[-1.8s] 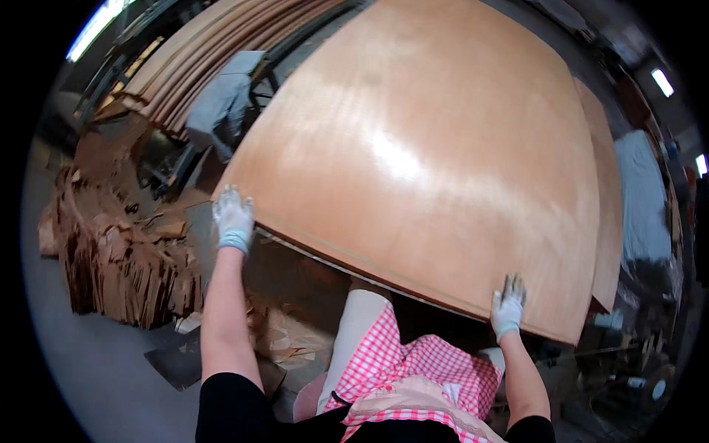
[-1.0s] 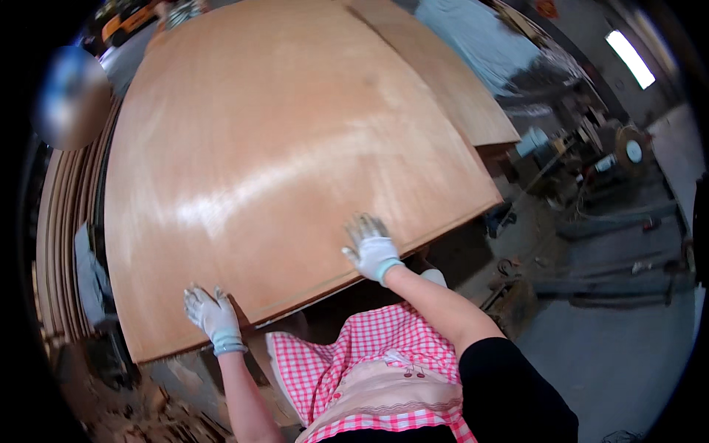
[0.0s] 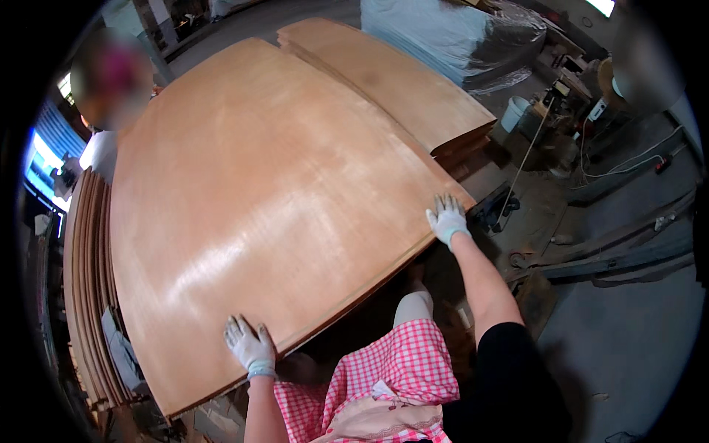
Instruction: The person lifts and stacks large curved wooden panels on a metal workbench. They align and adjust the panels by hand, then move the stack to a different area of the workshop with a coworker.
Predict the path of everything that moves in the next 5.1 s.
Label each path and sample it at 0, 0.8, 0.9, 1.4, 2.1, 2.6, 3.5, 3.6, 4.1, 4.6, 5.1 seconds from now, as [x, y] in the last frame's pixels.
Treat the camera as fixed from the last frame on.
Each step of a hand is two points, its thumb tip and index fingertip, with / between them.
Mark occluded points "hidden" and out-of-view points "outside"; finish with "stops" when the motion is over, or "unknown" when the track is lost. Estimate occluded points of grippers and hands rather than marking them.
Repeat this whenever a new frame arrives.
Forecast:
bundle of thin wood veneer sheets: [260, 194] [260, 194] [260, 194] [260, 194] [260, 194] [133, 277] [114, 307] [113, 309] [116, 308] [121, 311] [114, 328]
left hand: [260, 326]/[236, 316] [274, 320]/[251, 310] [276, 322]/[252, 313] [249, 349]/[231, 341] [197, 394]/[188, 402] [195, 401]/[198, 419] [196, 407]/[193, 418] [194, 405]/[190, 415] [191, 406]/[195, 412] [195, 401]/[202, 406] [186, 404]/[187, 407]
right hand: [429, 211]/[437, 195] [368, 248]/[372, 227] [374, 249]/[377, 226] [304, 333]/[292, 311] [228, 388]/[215, 377] [227, 387]/[213, 376] [164, 377]/[165, 381] [164, 376]/[165, 380] [166, 382]/[166, 384] [169, 382]/[172, 384] [164, 381]/[165, 387]

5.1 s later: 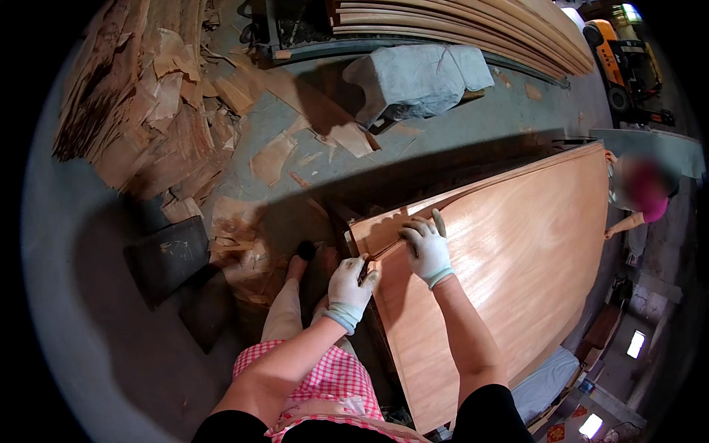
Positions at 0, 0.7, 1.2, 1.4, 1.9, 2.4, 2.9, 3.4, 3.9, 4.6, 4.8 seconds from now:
left hand: [375, 274]/[364, 257] [373, 276]/[363, 260] [372, 277]/[363, 258] [371, 277]/[363, 257] [382, 281]/[374, 268] [376, 280]/[360, 254] [377, 287]/[360, 256] [375, 295]/[356, 260] [366, 281]/[354, 238] [370, 283]/[374, 251] [369, 285]/[377, 259]
right hand: [412, 242]/[402, 232] [419, 256]/[407, 237] [420, 261]/[409, 240] [419, 264]/[408, 240] [411, 251]/[400, 227] [409, 258]/[399, 235] [408, 259]/[397, 233] [413, 268]/[407, 262] [413, 270]/[405, 264] [409, 266]/[402, 262] [408, 265]/[401, 257]

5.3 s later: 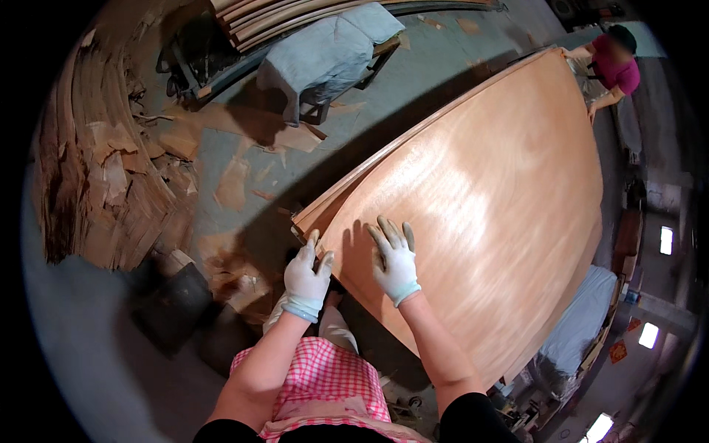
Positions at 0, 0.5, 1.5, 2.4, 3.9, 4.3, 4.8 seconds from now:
bundle of thin wood veneer sheets: [493, 194] [489, 214] [486, 219] [496, 209] [487, 189] [490, 194] [486, 195]
left hand: [330, 255]/[317, 239] [306, 228]/[301, 217] [304, 240]/[297, 239] [321, 246]/[303, 232] [326, 238]/[326, 252] [332, 246]/[325, 244] [336, 260]/[326, 254]
right hand: [378, 252]/[371, 227] [373, 342]/[365, 340] [418, 351]/[414, 345] [384, 289]/[379, 293] [338, 207]/[347, 203] [342, 213]/[334, 197] [359, 221]/[341, 200]

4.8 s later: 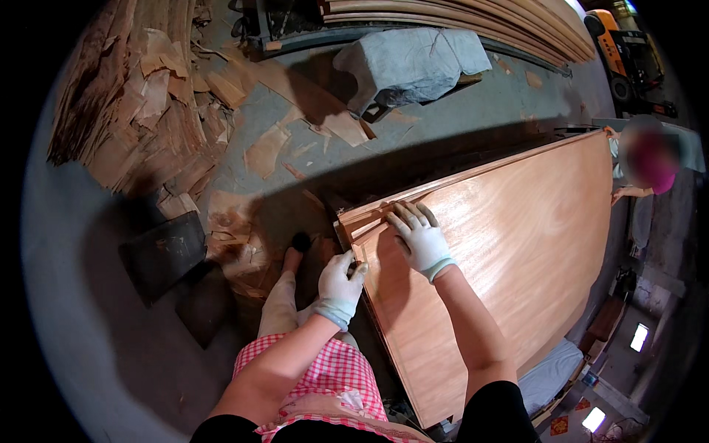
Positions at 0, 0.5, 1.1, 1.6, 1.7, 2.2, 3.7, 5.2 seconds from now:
bundle of thin wood veneer sheets: [521, 255] [519, 255] [516, 254] [517, 253] [518, 253] [521, 250] [541, 264] [496, 319]
left hand: [364, 267]/[355, 257] [372, 279]/[368, 269] [371, 274]/[358, 251] [369, 249]/[358, 245] [368, 246]/[357, 244] [366, 238]/[356, 243] [355, 239]/[345, 238] [347, 220]/[342, 219]
right hand: [399, 237]/[390, 212] [409, 241]/[397, 216] [403, 237]/[401, 228] [380, 234]/[386, 218] [377, 232]/[385, 220] [375, 225]/[384, 213] [407, 334]/[419, 323] [401, 392]/[389, 382]

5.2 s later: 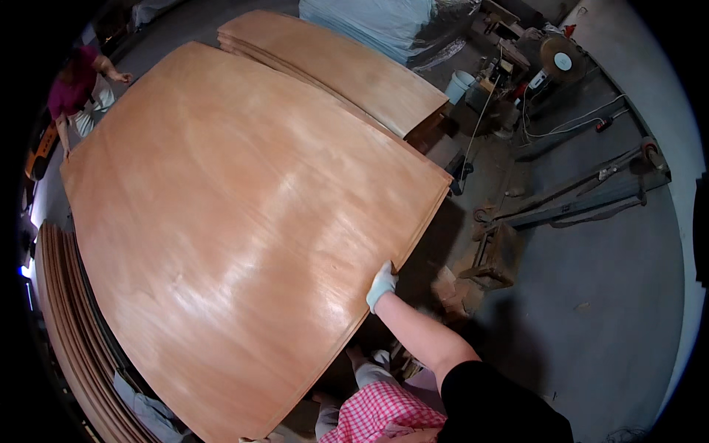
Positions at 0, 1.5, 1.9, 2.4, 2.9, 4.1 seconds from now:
bundle of thin wood veneer sheets: [238, 210] [244, 218] [246, 219] [237, 233] [216, 213] [166, 239]
left hand: [248, 431]/[253, 426] [246, 431]/[249, 425] [248, 432]/[248, 427] outside/[232, 437] outside [229, 441]/[230, 436]
right hand: [392, 264]/[391, 272] [402, 235]/[400, 241] [403, 241]/[397, 246] [414, 266]/[408, 267] [438, 215]/[409, 214] [376, 293]/[363, 289]

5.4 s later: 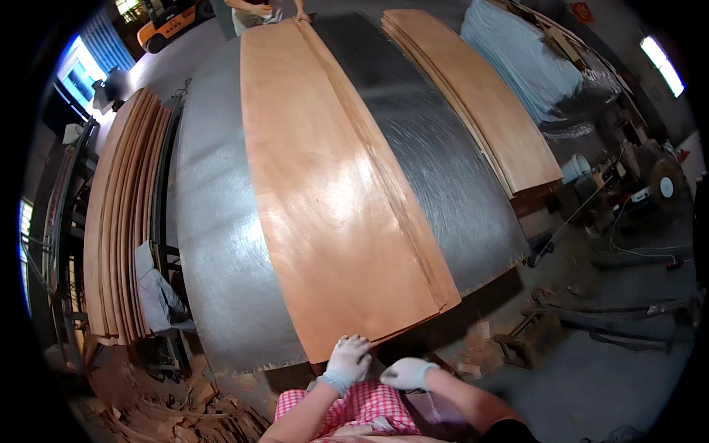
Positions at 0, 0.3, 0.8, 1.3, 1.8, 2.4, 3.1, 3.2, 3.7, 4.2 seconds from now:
bundle of thin wood veneer sheets: [332, 166] [316, 146] [272, 133] [158, 185] [83, 244] [91, 238] [98, 230] stops
left hand: [365, 358]/[365, 340] [322, 329]/[303, 330] [292, 334]/[292, 331] [147, 329]/[151, 329] [82, 327]/[82, 329] [111, 327]/[102, 319] [126, 334]/[120, 333] [127, 337]/[123, 338] [182, 335]/[183, 337] [239, 298]/[240, 300]
right hand: [383, 379]/[384, 371] [441, 275]/[449, 268] [397, 296]/[405, 287] [220, 307]/[228, 303] [113, 322]/[120, 323] [131, 324]/[139, 317] [135, 361]/[139, 357] [139, 365]/[143, 360] outside/[278, 439] [357, 414]/[355, 407]

